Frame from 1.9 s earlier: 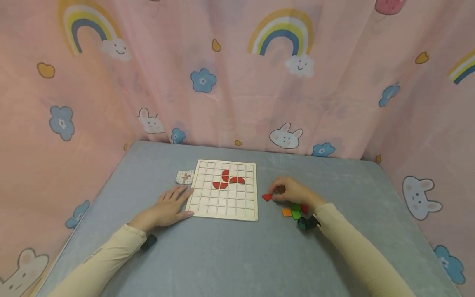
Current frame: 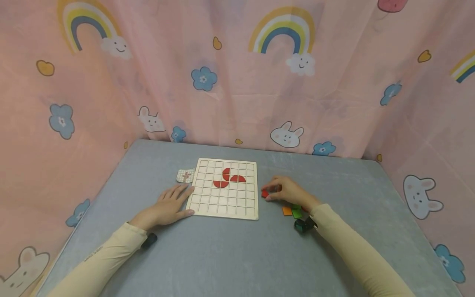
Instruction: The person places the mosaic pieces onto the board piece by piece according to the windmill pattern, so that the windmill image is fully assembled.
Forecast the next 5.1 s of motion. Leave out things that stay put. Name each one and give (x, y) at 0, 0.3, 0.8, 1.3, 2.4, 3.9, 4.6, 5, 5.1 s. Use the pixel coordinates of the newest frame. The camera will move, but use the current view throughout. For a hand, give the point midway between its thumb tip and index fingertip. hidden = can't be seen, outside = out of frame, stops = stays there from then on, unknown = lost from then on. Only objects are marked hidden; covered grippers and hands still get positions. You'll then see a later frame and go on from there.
red quarter-circle tile: (265, 194) (261, 190) (249, 189) (239, 187) (233, 185) stops
right hand: (269, 194) (265, 191) (254, 189) (244, 186) (238, 185) (237, 186) (238, 185) stops

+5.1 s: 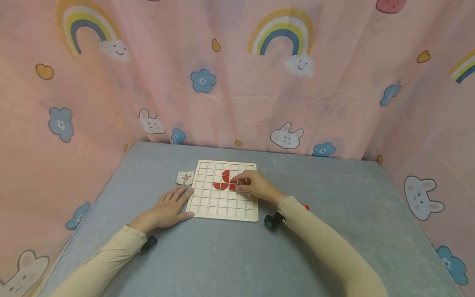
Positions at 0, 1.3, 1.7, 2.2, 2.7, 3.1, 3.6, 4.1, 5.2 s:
right hand: (240, 185) (297, 190) (310, 198) (313, 207) stops

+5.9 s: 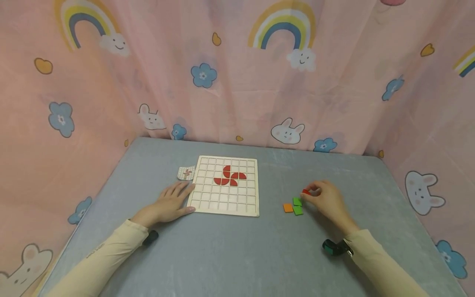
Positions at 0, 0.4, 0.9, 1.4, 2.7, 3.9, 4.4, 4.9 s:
red quarter-circle tile: (306, 191) (290, 187) (269, 185) (253, 185) (235, 189) stops
right hand: (310, 193) (294, 189) (272, 186) (256, 187) (240, 189) stops

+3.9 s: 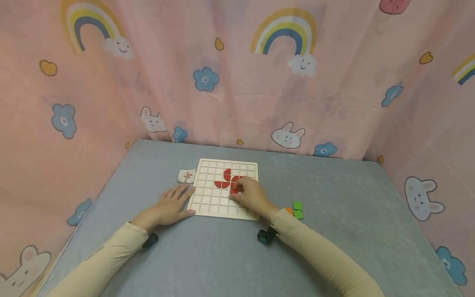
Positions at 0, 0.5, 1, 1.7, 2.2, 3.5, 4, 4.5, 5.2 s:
right hand: (238, 193) (238, 193) (239, 193) (239, 192) (263, 186) (307, 204) stops

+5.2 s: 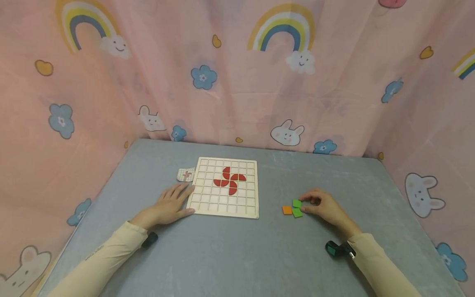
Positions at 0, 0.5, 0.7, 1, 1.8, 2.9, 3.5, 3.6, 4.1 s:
green square tile: (297, 203) (297, 203) (297, 202) (297, 202) (296, 198) (277, 191) (255, 188) (252, 188) (236, 189)
right hand: (305, 204) (305, 204) (305, 203) (305, 202) (304, 199) (285, 191) (264, 189) (261, 189) (245, 189)

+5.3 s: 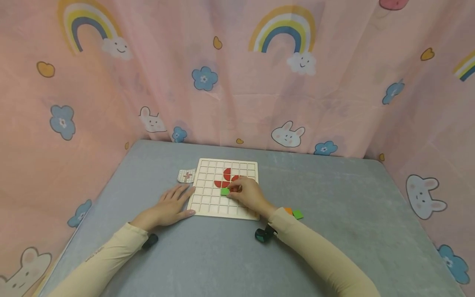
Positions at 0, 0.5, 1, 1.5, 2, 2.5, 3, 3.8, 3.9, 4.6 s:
right hand: (234, 192) (234, 192) (234, 192) (234, 192) (234, 192) (234, 192) (246, 190) (290, 205) (292, 207) (295, 211)

